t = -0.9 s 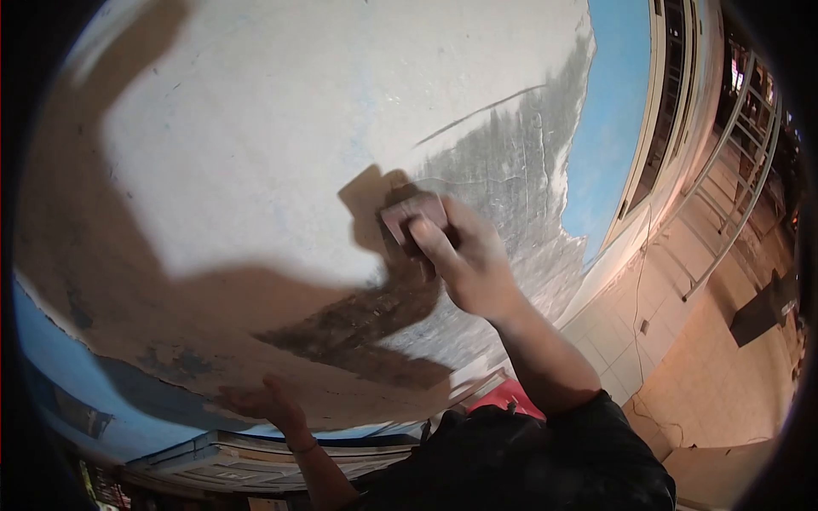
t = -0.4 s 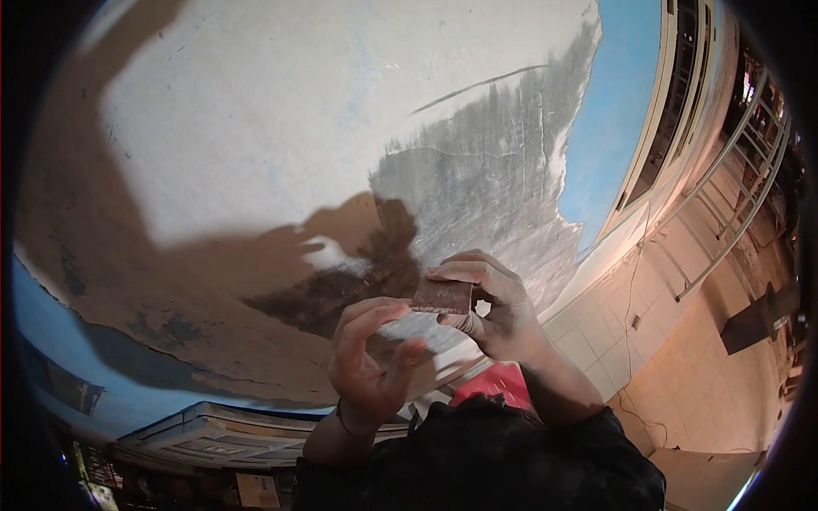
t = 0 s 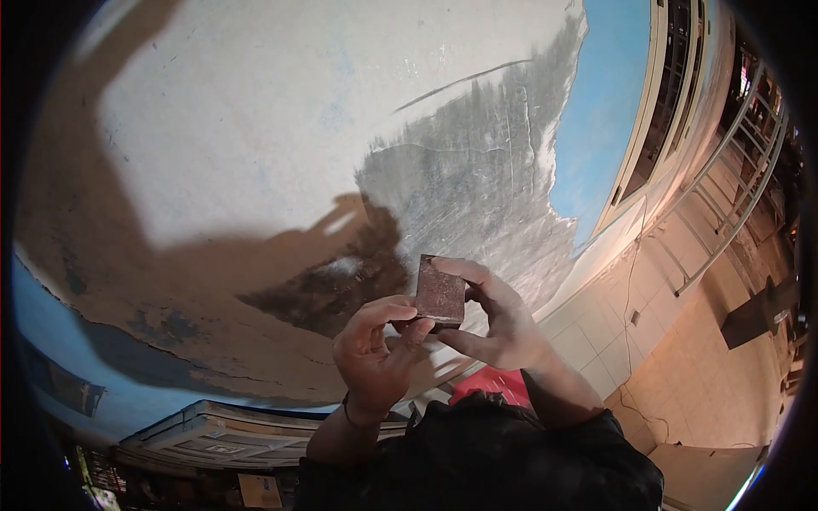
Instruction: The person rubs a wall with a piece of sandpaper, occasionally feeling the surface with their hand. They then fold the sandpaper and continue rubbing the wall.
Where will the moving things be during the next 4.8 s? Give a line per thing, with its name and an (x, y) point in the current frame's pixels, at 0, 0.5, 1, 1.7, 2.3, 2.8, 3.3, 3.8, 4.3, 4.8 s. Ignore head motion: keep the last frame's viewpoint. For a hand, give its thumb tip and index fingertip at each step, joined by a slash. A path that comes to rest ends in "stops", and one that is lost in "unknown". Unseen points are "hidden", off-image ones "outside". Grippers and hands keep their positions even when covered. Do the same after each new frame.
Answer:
reddish-brown sandpaper: (440, 293) (458, 302) (448, 301) (428, 302) (409, 294) (374, 177) (384, 154) (343, 165) (335, 177) (365, 152)
left hand: (427, 327)/(405, 306) (441, 314)/(431, 292) (438, 319)/(427, 295) (412, 301)/(407, 285) (384, 270)/(384, 266) (311, 233)/(303, 220) (185, 393)/(181, 378) (199, 341)/(176, 348) (210, 329)/(179, 347) (208, 338)/(181, 346)
right hand: (445, 331)/(439, 265) (465, 297)/(465, 261) (443, 325)/(448, 276) (426, 301)/(421, 292) (406, 275)/(402, 279) (381, 181)/(378, 197) (386, 128)/(373, 140) (363, 141)/(352, 152) (353, 142)/(346, 147) (372, 130)/(364, 142)

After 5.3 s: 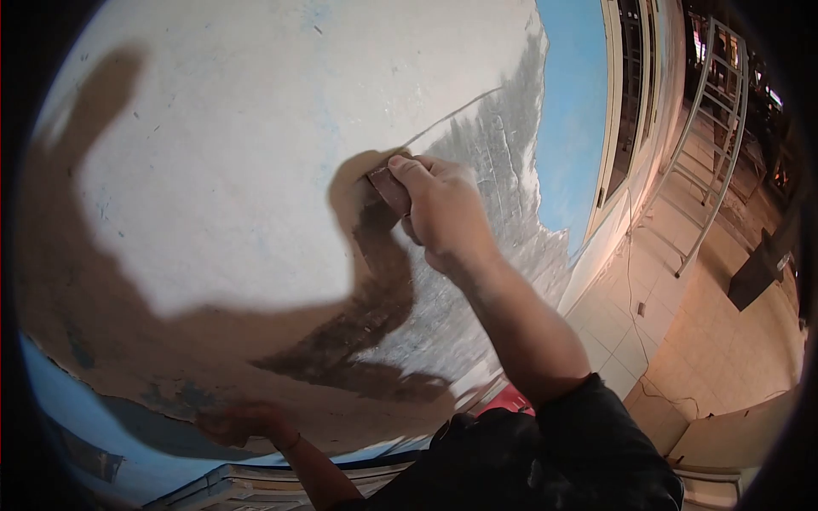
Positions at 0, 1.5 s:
reddish-brown sandpaper: (389, 188) (376, 290)
left hand: (225, 407)/(197, 415) (285, 402)/(265, 399)
right hand: (385, 167)/(372, 191) (373, 290)/(374, 284)

